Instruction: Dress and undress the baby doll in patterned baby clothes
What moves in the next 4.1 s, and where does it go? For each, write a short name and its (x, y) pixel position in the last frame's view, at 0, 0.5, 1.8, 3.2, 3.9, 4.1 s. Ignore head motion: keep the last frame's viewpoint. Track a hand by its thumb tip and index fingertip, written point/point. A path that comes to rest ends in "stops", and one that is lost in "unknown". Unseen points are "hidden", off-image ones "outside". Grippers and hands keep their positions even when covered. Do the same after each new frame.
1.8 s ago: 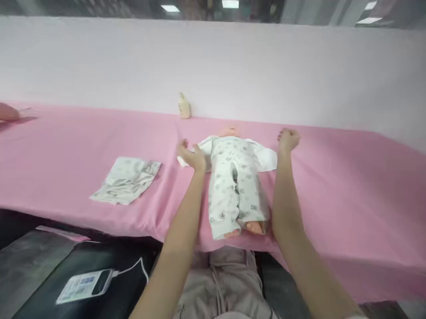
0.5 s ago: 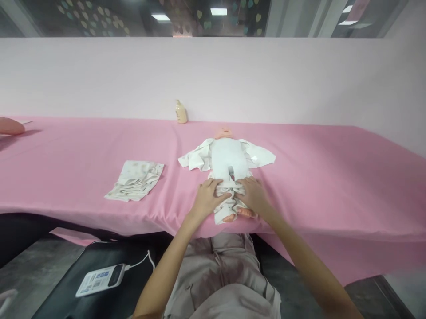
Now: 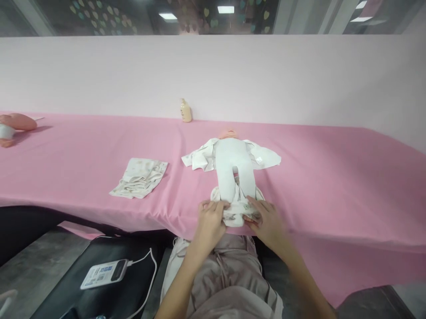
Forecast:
patterned baby pants: (237, 209) (239, 225) (239, 301) (229, 292) (221, 280) (222, 275)
left hand: (222, 221)/(228, 209) (233, 241)/(232, 250) (223, 250)/(208, 264) (190, 268)/(190, 275) (174, 248)/(176, 256) (186, 239)/(185, 244)
right hand: (247, 218)/(246, 202) (252, 223)/(254, 204) (267, 298)/outside unknown

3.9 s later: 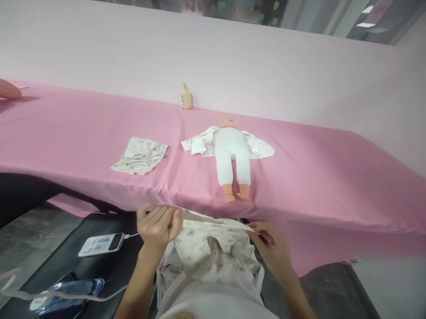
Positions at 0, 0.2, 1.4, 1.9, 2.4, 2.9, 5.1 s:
patterned baby pants: (214, 243) (215, 240) (216, 248) (233, 222) (233, 202) (253, 216) (163, 132)
left hand: (177, 210)/(179, 217) (188, 205)/(186, 210) (211, 227)/(205, 238) (183, 190)/(171, 189) (233, 230)/(231, 197) (238, 256)/(249, 221) unknown
right hand: (249, 229)/(250, 232) (251, 222)/(252, 228) (236, 246)/(231, 249) (295, 199)/(309, 203) (232, 208)/(238, 196) (266, 195)/(275, 188) (250, 283)/(237, 253)

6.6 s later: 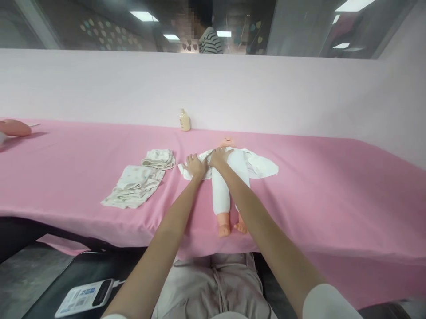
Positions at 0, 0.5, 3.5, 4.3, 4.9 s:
baby doll: (231, 167) (233, 167) (188, 145) (189, 149) (189, 149)
white baby shirt: (252, 164) (249, 165) (236, 168) stops
left hand: (204, 160)/(196, 155) (192, 162)/(191, 161) unknown
right hand: (210, 162)/(214, 151) (218, 157)/(216, 149) (196, 141)/(191, 151) (211, 173)/(208, 168) (295, 233)/(292, 220)

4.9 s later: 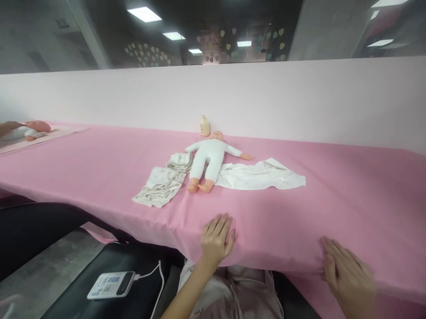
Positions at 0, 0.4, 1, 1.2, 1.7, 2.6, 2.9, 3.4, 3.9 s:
left hand: (230, 230)/(233, 219) (233, 232)/(237, 221) (232, 231)/(237, 220) (231, 232)/(238, 220) (232, 231)/(238, 221) (246, 221)/(252, 217) (250, 200)/(254, 198) (271, 244)/(273, 223) (270, 248)/(280, 240)

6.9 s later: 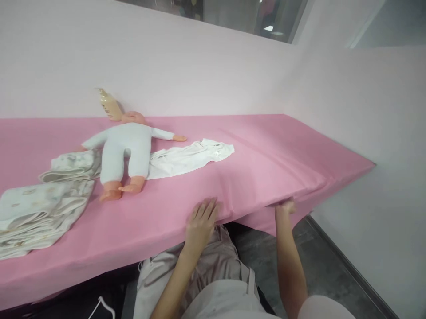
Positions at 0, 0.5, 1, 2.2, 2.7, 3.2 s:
left hand: (212, 217)/(220, 203) (221, 231)/(225, 221) (229, 255)/(234, 250) (183, 214)/(186, 207) (184, 216)/(188, 209) unknown

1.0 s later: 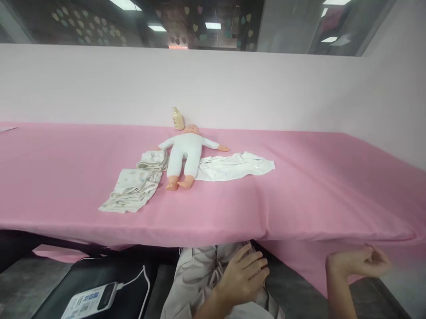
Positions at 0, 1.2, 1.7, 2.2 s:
left hand: (262, 273)/(268, 270) (222, 216)/(227, 210) (222, 218)/(229, 213) unknown
right hand: (368, 250)/(370, 241) (305, 225)/(297, 217) stops

